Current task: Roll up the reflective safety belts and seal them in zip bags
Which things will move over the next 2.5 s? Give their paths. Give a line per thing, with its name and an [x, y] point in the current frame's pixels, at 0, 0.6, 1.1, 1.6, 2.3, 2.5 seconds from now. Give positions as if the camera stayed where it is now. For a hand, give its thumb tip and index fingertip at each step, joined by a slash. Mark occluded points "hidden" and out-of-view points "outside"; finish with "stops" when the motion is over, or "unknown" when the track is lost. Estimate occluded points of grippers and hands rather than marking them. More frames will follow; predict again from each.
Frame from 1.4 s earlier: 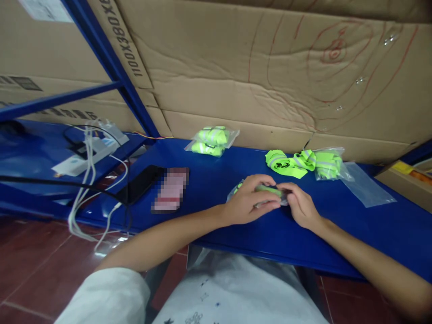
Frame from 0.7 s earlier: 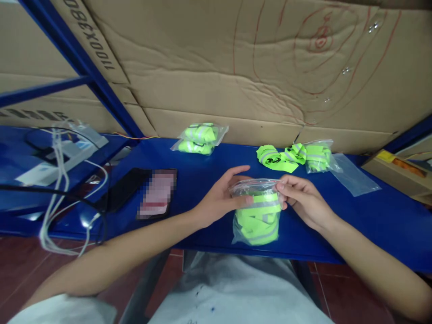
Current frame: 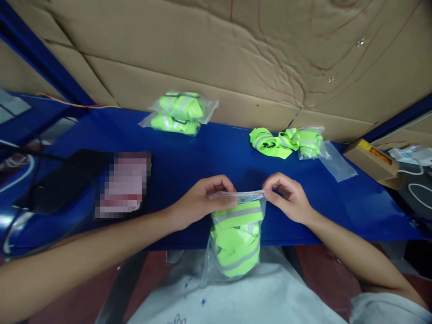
zip bag with rolled reflective belt: [236, 236] [238, 228] [240, 231] [240, 236] [244, 227] [248, 228]
left hand: [242, 202]/[231, 198] [249, 188]/[239, 188] [249, 193]/[239, 193] [251, 195]/[241, 195] [249, 186]/[241, 191] [252, 193]/[239, 193]
right hand: [263, 192]/[265, 193] [264, 188]/[267, 191] [259, 192]/[261, 194] [255, 196]/[257, 198] [258, 186]/[261, 191] [255, 188]/[258, 192]

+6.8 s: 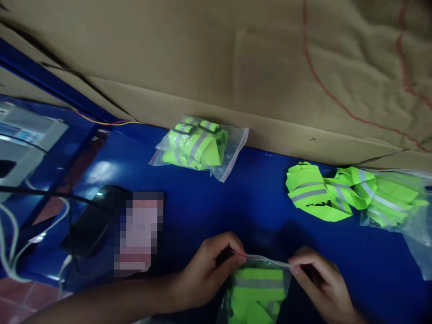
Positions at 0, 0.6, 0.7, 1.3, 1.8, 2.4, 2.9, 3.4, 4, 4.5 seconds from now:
zip bag with rolled reflective belt: [258, 293] [267, 284] [267, 282] [258, 299] outside outside outside outside [224, 321] [149, 153]
left hand: [244, 255]/[243, 263] [244, 248]/[242, 256] [241, 249]/[241, 255] [248, 261]/[253, 263] [258, 282]/[259, 279] [260, 279]/[251, 269] [257, 259]/[256, 248] [240, 249]/[237, 244] [197, 231]/[205, 221] [146, 189]/[140, 163]
right hand: [293, 266]/[293, 268] [300, 262]/[299, 265] [300, 262]/[300, 267] [280, 266]/[279, 264] [278, 279]/[277, 281] [286, 279]/[283, 269] [297, 258]/[294, 252] [293, 268]/[287, 235] [239, 250]/[256, 196] [217, 131]/[213, 91]

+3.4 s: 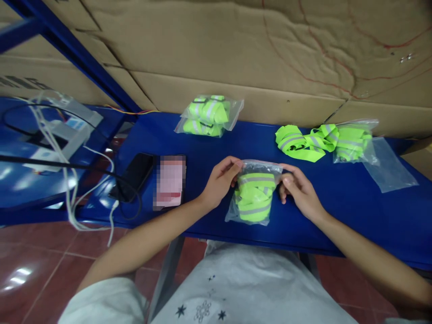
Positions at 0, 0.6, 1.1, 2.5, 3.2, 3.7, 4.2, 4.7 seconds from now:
zip bag with rolled reflective belt: [254, 193] [240, 147] [205, 76] [270, 137] stops
neon green reflective safety belt: [305, 142] [305, 142] [305, 142] [302, 140] [311, 145] [277, 190] [266, 172] [282, 178]
left hand: [245, 163]/[242, 170] [221, 121]/[222, 132] [187, 114]/[179, 108] [241, 155]/[242, 149] [257, 173]/[270, 161] [270, 204]/[280, 184] [267, 185]/[269, 167] [259, 172]/[262, 149]
right hand: [283, 178]/[278, 168] [244, 170]/[252, 141] [223, 89]/[219, 65] [286, 154]/[290, 137] [287, 161]/[284, 150] [283, 194]/[280, 177] [274, 189]/[275, 165] [294, 174]/[282, 173]

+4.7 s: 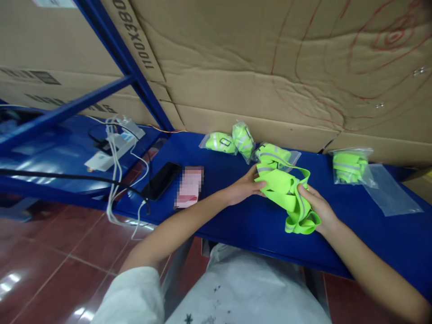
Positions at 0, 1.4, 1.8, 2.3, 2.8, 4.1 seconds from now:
neon green reflective safety belt: [286, 193] [305, 192] [320, 191] [313, 186] [295, 186] [307, 177]
left hand: [266, 181]/[269, 166] [277, 215]/[272, 211] [275, 220]/[260, 222] [242, 238]/[255, 220] [246, 207]/[257, 191] [268, 198]/[270, 190]
right hand: [295, 187]/[286, 188] [333, 174]/[333, 174] [365, 172]/[360, 167] [365, 156]/[366, 154] [327, 177]/[315, 157] [275, 203]/[278, 186]

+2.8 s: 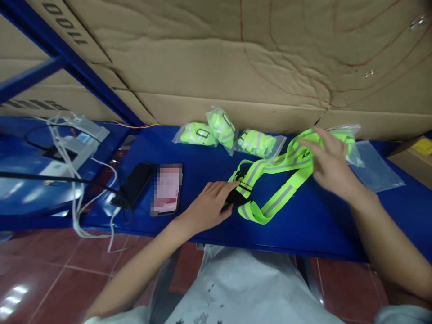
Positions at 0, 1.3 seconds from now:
neon green reflective safety belt: [278, 176] [291, 163]
left hand: [229, 202]/[240, 184] [252, 190]/[253, 181]
right hand: [313, 160]/[300, 139] [260, 194]/[262, 176]

